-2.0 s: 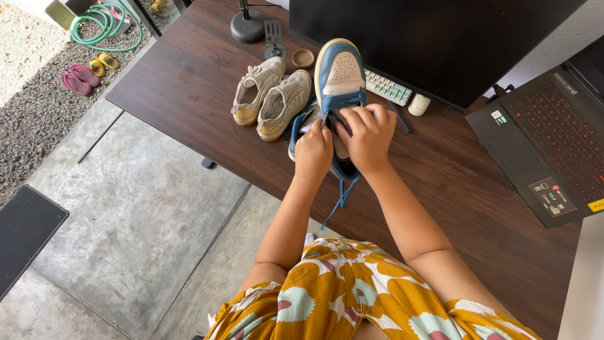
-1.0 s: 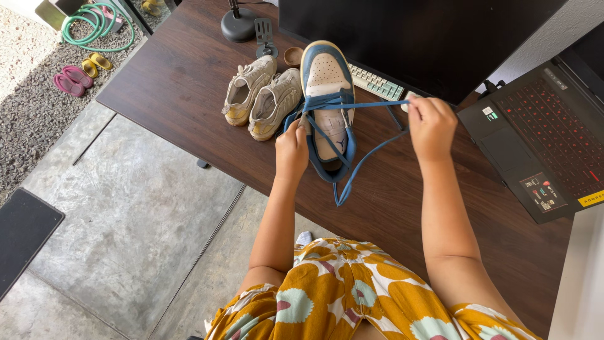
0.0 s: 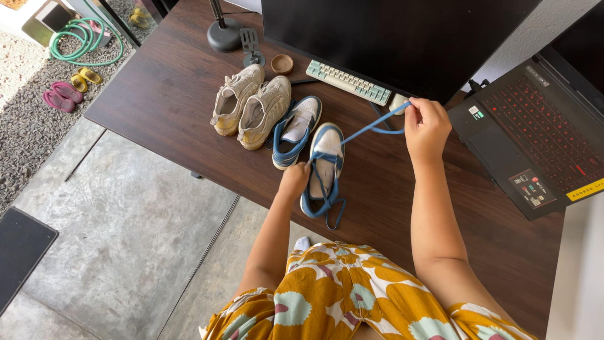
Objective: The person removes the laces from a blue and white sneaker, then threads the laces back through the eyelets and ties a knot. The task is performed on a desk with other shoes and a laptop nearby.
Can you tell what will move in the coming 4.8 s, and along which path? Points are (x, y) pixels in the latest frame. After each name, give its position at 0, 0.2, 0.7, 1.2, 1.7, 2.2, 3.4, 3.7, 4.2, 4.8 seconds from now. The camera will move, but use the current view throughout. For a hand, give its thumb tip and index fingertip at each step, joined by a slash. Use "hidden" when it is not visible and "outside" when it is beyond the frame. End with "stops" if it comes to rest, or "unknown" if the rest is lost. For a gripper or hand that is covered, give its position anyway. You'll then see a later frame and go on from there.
blue and white sneaker: (324, 169) (328, 181) (329, 187) (329, 187) (329, 187) (328, 183) (320, 190) stops
blue shoelace: (363, 130) (362, 133) (366, 120) (352, 116) (345, 118) (336, 144) (314, 170) stops
left hand: (308, 162)/(307, 169) (315, 169)/(313, 176) (357, 121)/(357, 133) (312, 115)/(312, 125) (304, 111)/(309, 108) (344, 170)/(334, 167) (316, 172)/(317, 169) stops
right hand: (409, 101)/(411, 99) (395, 105)/(397, 103) (378, 114)/(379, 110) (415, 111)/(418, 111) (405, 136)/(405, 139) (354, 149)/(355, 149) (322, 165)/(324, 163) stops

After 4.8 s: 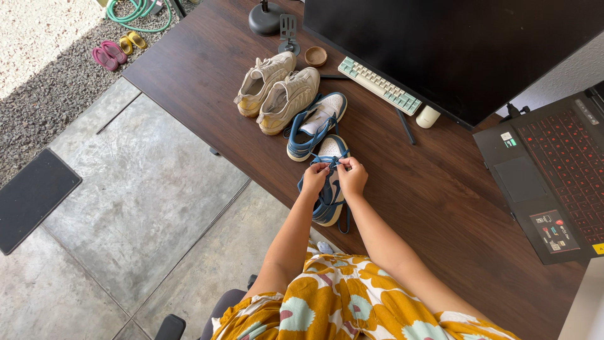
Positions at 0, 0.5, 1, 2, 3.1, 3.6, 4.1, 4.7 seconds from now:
blue and white sneaker: (329, 181) (330, 181) (346, 132) (335, 162) (350, 177) (342, 179) stops
blue shoelace: (328, 161) (330, 162) (343, 123) (333, 151) (354, 163) (352, 166) (347, 165) (355, 161)
left hand: (332, 162)/(334, 159) (331, 167)/(331, 163) (334, 140)/(337, 134) (332, 159)/(332, 155) (360, 165)/(361, 166) (350, 168)/(352, 170) (352, 175)/(355, 170) (350, 177)/(349, 175)
right hand: (339, 161)/(340, 160) (340, 161)/(342, 159) (355, 132)/(361, 131) (343, 156)/(345, 153) (359, 161)/(360, 162) (355, 168)/(364, 164) (355, 166)/(358, 168) (363, 129)/(370, 116)

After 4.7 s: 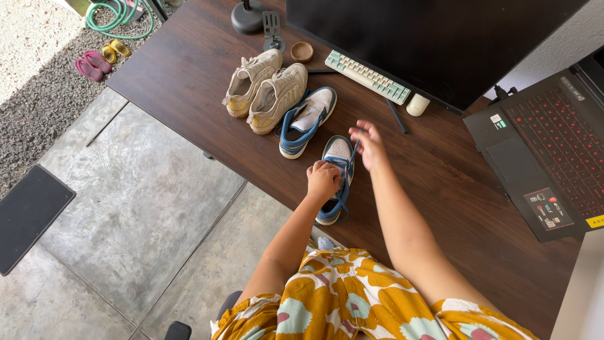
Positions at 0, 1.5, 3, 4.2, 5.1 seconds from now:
blue and white sneaker: (335, 179) (333, 183) (335, 104) (340, 98) (331, 111)
blue shoelace: (343, 161) (332, 167) (335, 102) (335, 121) (330, 116)
left hand: (341, 176)/(340, 174) (317, 163)/(319, 164) (346, 125)/(346, 113) (342, 169)/(340, 164) (313, 132)/(308, 121)
right hand: (350, 128)/(355, 114) (343, 173)/(347, 177) (353, 115)/(358, 124) (360, 108)/(365, 123) (347, 106)/(350, 106)

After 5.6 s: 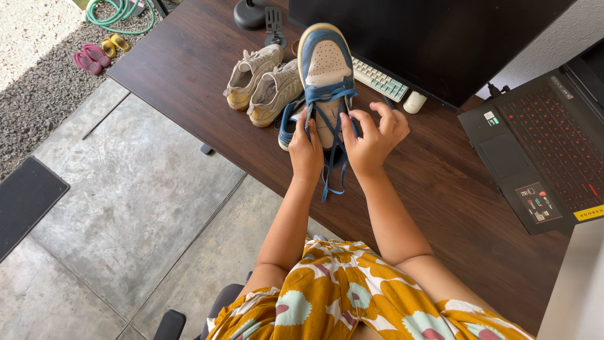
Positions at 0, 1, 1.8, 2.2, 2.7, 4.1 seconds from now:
blue and white sneaker: (327, 96) (331, 102) (327, 110) (333, 110) (338, 158) (336, 162)
blue shoelace: (330, 104) (327, 112) (328, 117) (332, 115) (339, 147) (340, 149)
left hand: (310, 120)/(306, 109) (300, 121)/(300, 115) (308, 126)/(306, 121) (312, 122)/(313, 118) (327, 149)/(325, 150) (295, 135)/(283, 139)
right hand: (341, 117)/(351, 121) (325, 149)/(329, 150) (337, 136)/(342, 135) (332, 144)/(342, 142) (345, 156)/(350, 157) (373, 154)/(372, 155)

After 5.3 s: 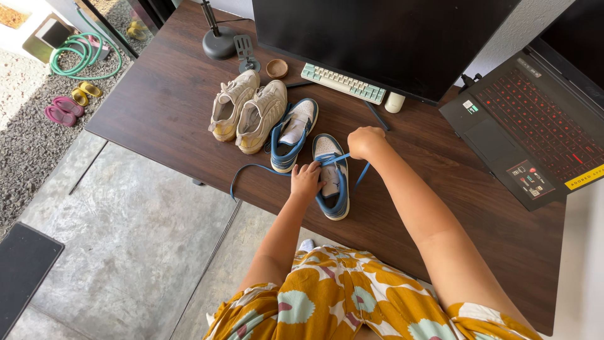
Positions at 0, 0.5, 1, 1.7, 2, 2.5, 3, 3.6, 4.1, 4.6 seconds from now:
blue and white sneaker: (331, 177) (331, 178) (338, 178) (338, 178) (340, 178) (336, 178) (351, 133) (358, 132) (351, 127) (360, 127)
blue shoelace: (328, 160) (332, 157) (354, 156) (356, 120) (354, 153) (340, 158) (341, 125) (347, 132) (340, 127) (349, 125)
left hand: (326, 183)/(320, 168) (320, 187)/(319, 180) (376, 132)/(378, 135) (314, 103)/(316, 114) (355, 151)/(343, 157) (348, 172)/(340, 166) (353, 156)/(345, 149) (362, 162)/(357, 155) (360, 154)/(352, 151) (372, 155)/(363, 149)
right hand: (365, 151)/(363, 155) (362, 138)/(368, 144) (380, 137)/(378, 142) (420, 133)/(422, 150) (395, 142)/(391, 144) (368, 151)/(369, 145) (363, 136)/(371, 124) (368, 145)/(373, 124) (369, 146)/(372, 130) (374, 148)/(358, 143)

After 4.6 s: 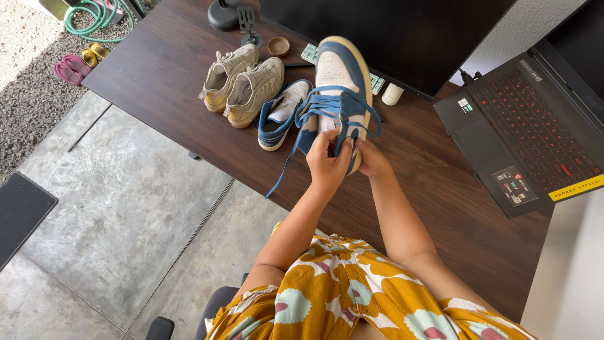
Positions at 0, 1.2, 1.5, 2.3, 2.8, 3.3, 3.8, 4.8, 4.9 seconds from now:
blue and white sneaker: (338, 106) (338, 116) (321, 108) (325, 108) (343, 94) (342, 100) (359, 98) (325, 99) (321, 97)
blue shoelace: (328, 104) (333, 109) (320, 98) (323, 97) (336, 86) (333, 90) (351, 87) (324, 92) (320, 90)
left hand: (348, 137)/(340, 130) (319, 145)/(307, 136) (301, 136)/(297, 128) (331, 117)/(330, 111) (352, 171)/(347, 171) (351, 116)/(349, 110) (370, 130)/(368, 126) (341, 113)/(339, 107) (337, 113)/(337, 108)
right hand: (357, 134)/(344, 128) (371, 131)/(339, 127) (357, 127)/(354, 116) (348, 126)/(350, 121) (366, 112)/(368, 111) (365, 120)/(366, 119) (377, 118)/(379, 117) (353, 122)/(353, 120) (351, 119)/(350, 119)

